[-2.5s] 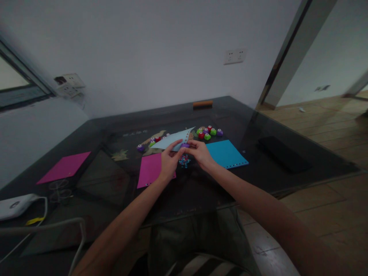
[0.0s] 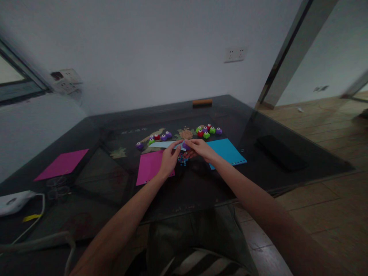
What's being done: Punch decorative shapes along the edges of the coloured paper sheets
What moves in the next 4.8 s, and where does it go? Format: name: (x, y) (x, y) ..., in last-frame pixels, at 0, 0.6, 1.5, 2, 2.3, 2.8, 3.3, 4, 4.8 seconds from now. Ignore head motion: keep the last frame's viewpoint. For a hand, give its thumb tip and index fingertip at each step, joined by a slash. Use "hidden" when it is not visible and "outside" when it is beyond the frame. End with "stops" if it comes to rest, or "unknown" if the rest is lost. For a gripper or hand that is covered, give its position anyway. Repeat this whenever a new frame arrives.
light blue paper sheet: (166, 144) (166, 143) (167, 140) (171, 137) (175, 137) (178, 129) (181, 129) (184, 131) (184, 124)
purple craft punch: (184, 146) (184, 146) (182, 146) (188, 142) (191, 144) (192, 143) (192, 146) (194, 147) (192, 144)
left hand: (182, 146)/(184, 141) (185, 149)/(184, 143) (182, 150)/(182, 141) (186, 151)/(186, 136) (189, 150)/(189, 135) (189, 149)/(185, 135) (187, 149)/(185, 137) (189, 149)/(186, 136) (189, 150)/(190, 136)
right hand: (184, 140)/(183, 147) (182, 143)/(183, 150) (186, 145)/(185, 144) (188, 145)/(187, 140) (192, 147)/(190, 141) (193, 147)/(191, 142) (194, 148)/(191, 145) (195, 149)/(192, 145) (192, 147)/(192, 142)

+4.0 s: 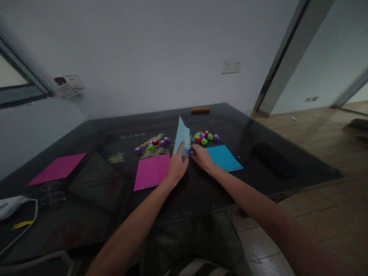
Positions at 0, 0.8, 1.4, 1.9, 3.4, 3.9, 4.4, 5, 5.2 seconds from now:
light blue paper sheet: (182, 137) (183, 131) (178, 135) (182, 135) (182, 132) (198, 144) (211, 143) (220, 156) (220, 158)
purple craft punch: (191, 153) (190, 150) (191, 151) (191, 151) (206, 137) (214, 131) (227, 132) (234, 144) (232, 146)
left hand: (187, 155)/(184, 142) (187, 155)/(188, 142) (186, 157)/(186, 145) (186, 156)/(186, 144) (184, 150)/(183, 142) (190, 155)/(191, 148) (196, 147)/(198, 142) (207, 159)/(206, 154) (208, 161)/(207, 157)
right hand: (193, 154)/(190, 151) (190, 153)/(190, 148) (192, 153)/(190, 150) (191, 153)/(190, 149) (209, 142)/(201, 131) (213, 132)/(210, 131) (225, 134)/(224, 132) (230, 146)/(230, 145) (230, 148)/(229, 147)

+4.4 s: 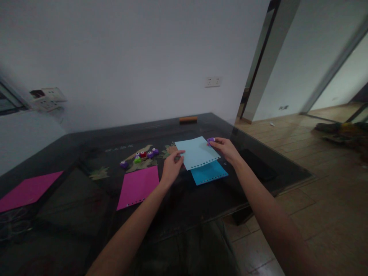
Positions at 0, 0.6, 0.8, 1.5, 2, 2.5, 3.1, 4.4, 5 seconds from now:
light blue paper sheet: (197, 153) (207, 164) (207, 166) (208, 167) (207, 167) (208, 168) (204, 169) stops
purple craft punch: (211, 141) (218, 152) (217, 154) (217, 155) (218, 155) (219, 154) (212, 145) (200, 146) (198, 147)
left hand: (183, 157)/(185, 152) (195, 168)/(194, 163) (195, 170)/(194, 166) (195, 174)/(194, 165) (195, 174)/(194, 166) (194, 173)/(194, 166) (192, 171)/(194, 164) (193, 172)/(197, 166) (188, 163)/(193, 162)
right hand: (209, 143)/(209, 141) (215, 154)/(215, 153) (215, 156)/(215, 155) (215, 157)/(215, 156) (216, 157)/(216, 156) (217, 157)/(217, 154) (211, 150)/(211, 144) (199, 151)/(198, 147) (195, 147)/(194, 144)

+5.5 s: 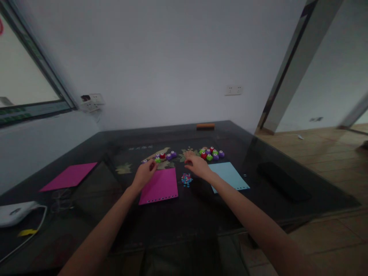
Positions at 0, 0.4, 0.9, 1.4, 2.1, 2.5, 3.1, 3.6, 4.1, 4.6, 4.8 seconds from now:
pink paper sheet: (160, 185) (160, 185) (160, 185) (159, 186) (159, 185) (158, 183) (170, 167) (191, 157) (192, 156) stops
left hand: (158, 165)/(157, 168) (152, 169)/(153, 169) (158, 181)/(157, 170) (157, 182)/(157, 171) (157, 182)/(156, 172) (153, 171)/(149, 168) (162, 168)/(160, 175) (180, 158)/(179, 165) (181, 164)/(180, 171) stops
right hand: (186, 167)/(185, 164) (171, 170)/(172, 167) (166, 177)/(169, 168) (166, 180)/(169, 168) (171, 175)/(169, 168) (170, 170)/(172, 170) (182, 155)/(184, 155) (198, 161)/(198, 163) (199, 162)/(197, 162) stops

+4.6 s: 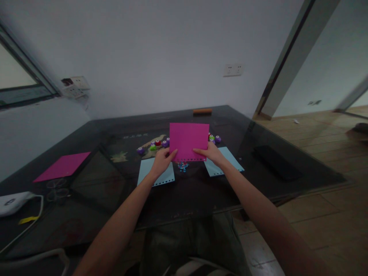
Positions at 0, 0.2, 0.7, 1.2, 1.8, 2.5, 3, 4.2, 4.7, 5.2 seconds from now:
pink paper sheet: (189, 142) (189, 142) (189, 142) (189, 142) (190, 142) (191, 141) (190, 141) (191, 140) (195, 136) (197, 134)
purple craft punch: (141, 151) (141, 151) (141, 151) (141, 151) (141, 151) (141, 151) (139, 151) (145, 144) (176, 156) (179, 154)
left hand: (177, 151)/(176, 158) (178, 151)/(175, 158) (177, 150)/(177, 154) (177, 150)/(178, 154) (166, 144)/(169, 150) (138, 150)/(137, 145) (143, 152)/(140, 148) (152, 144)/(151, 139) (184, 157)/(183, 150) (181, 155)/(182, 150)
right hand: (194, 150)/(193, 145) (194, 150)/(193, 144) (193, 150)/(193, 144) (193, 150)/(193, 143) (193, 149)/(193, 143) (194, 149)/(194, 143) (194, 149)/(194, 143) (195, 148)/(195, 142) (197, 144)/(198, 139) (199, 143)/(200, 138)

